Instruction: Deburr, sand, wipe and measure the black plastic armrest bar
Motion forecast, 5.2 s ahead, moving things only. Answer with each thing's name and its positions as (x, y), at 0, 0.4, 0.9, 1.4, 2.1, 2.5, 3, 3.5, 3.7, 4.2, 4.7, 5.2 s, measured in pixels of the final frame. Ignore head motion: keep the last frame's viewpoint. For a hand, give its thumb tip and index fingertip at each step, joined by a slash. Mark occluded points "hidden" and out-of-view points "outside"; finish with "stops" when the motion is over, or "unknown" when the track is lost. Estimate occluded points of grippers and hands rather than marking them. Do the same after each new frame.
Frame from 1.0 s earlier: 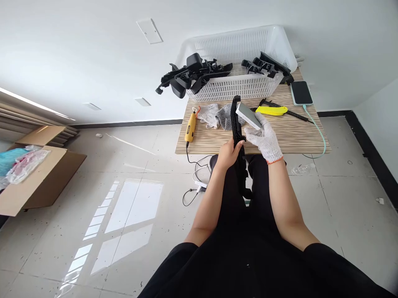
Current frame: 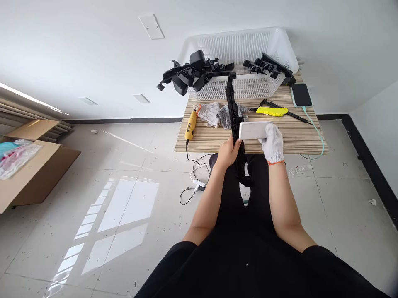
long black plastic armrest bar: (236, 131) (238, 122) (244, 135) (240, 132) (238, 136) (239, 121) (238, 121) (238, 122) (240, 134) (240, 134) (238, 121) (238, 122)
grey and white sanding block: (254, 130) (248, 130) (251, 126) (251, 124) (247, 126) (239, 130) (241, 130) (245, 126) (247, 125) (246, 125) (245, 130) (243, 130)
left hand: (240, 139)/(239, 137) (248, 145)/(240, 140) (245, 141)/(241, 145) (244, 138)/(237, 147) (242, 139)/(232, 152) stops
right hand: (267, 123)/(260, 129) (256, 120)/(255, 130) (257, 121)/(255, 126) (256, 125)/(258, 119) (252, 126)/(257, 119) stops

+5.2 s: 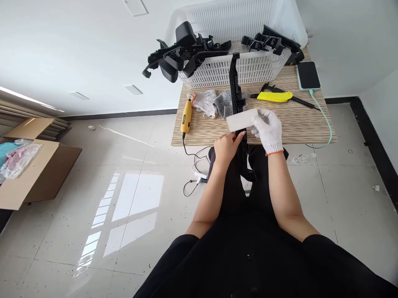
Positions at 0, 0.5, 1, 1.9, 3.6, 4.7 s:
long black plastic armrest bar: (238, 111) (238, 110) (240, 126) (240, 127) (239, 111) (240, 110)
right hand: (253, 117)/(255, 112) (246, 123)/(247, 114) (253, 114)/(254, 111) (252, 117)/(256, 108) (253, 126)/(253, 117) (245, 135)/(248, 114)

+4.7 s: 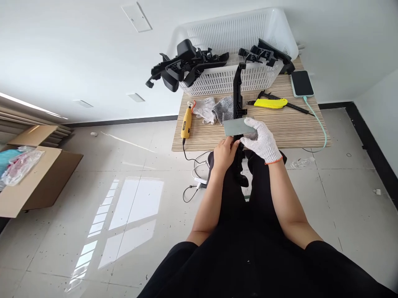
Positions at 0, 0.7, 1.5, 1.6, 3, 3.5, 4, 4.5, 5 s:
long black plastic armrest bar: (238, 116) (236, 110) (236, 94) (236, 95) (239, 93) stops
grey and white sanding block: (239, 127) (238, 98) (249, 113) (250, 113) hidden (249, 107) (242, 111) (247, 112) (260, 105)
right hand: (243, 139)/(245, 120) (240, 108)/(247, 92) (250, 108)/(257, 107) (250, 110)/(258, 105) unknown

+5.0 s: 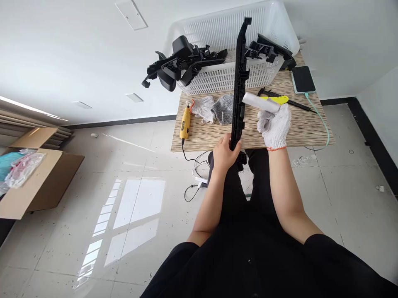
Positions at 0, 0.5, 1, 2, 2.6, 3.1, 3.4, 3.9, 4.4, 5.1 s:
long black plastic armrest bar: (239, 89) (240, 90) (242, 90) (241, 88) (235, 88) (233, 84) (233, 76) (238, 73) stops
grey and white sanding block: (261, 103) (248, 111) (248, 111) (247, 110) (238, 110) (231, 112) (236, 106) (251, 104) (238, 121) (238, 119)
left hand: (240, 141)/(234, 139) (240, 141)/(235, 139) (240, 142)/(235, 139) (240, 141)/(235, 139) (239, 140)/(232, 135) (241, 140)/(228, 124) (249, 147)/(229, 124) (245, 145)/(232, 133) (246, 145)/(235, 131) (243, 142)/(242, 132)
right hand: (283, 100)/(266, 104) (258, 107)/(263, 98) unknown

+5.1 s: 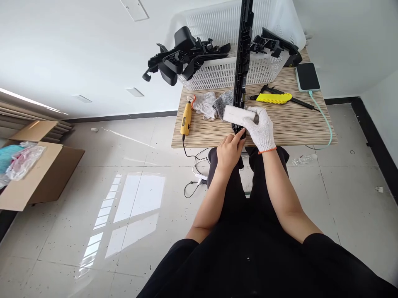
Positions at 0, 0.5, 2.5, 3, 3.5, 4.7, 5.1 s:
long black plastic armrest bar: (243, 66) (235, 65) (217, 72) (222, 72) stops
grey and white sanding block: (240, 116) (241, 118) (232, 124) (232, 124) (235, 126) (238, 122) (232, 127)
left hand: (244, 139)/(244, 129) (250, 142)/(251, 131) (248, 143)/(251, 137) (249, 143)/(251, 139) stops
right hand: (247, 116)/(250, 106) (248, 114)/(252, 106) (243, 120)/(244, 110) (243, 120)/(245, 111) (244, 119)/(245, 109) (247, 120)/(246, 113) (242, 123)/(240, 115)

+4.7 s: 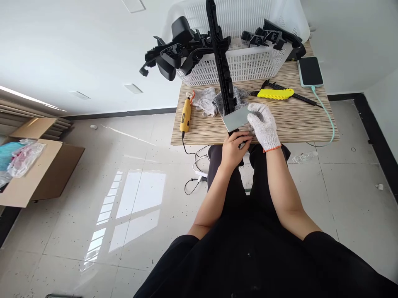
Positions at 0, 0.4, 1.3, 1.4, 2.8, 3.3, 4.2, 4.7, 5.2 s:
grey and white sanding block: (238, 118) (232, 124) (231, 124) (234, 119) (235, 121) (238, 113) (248, 110) (251, 125) hidden
left hand: (249, 140)/(252, 138) (249, 140)/(251, 138) (249, 140)/(251, 138) (248, 140)/(251, 138) (248, 141)/(251, 139) (248, 141)/(251, 139) (246, 140)/(237, 126) (241, 136)/(225, 119) (244, 139)/(230, 122)
right hand: (247, 116)/(247, 109) (242, 119)/(241, 111) (242, 120)/(240, 112) (244, 118)/(242, 110) (244, 119)/(242, 111) (245, 120)/(244, 110) (254, 114)/(256, 104) (261, 111)/(257, 111) unknown

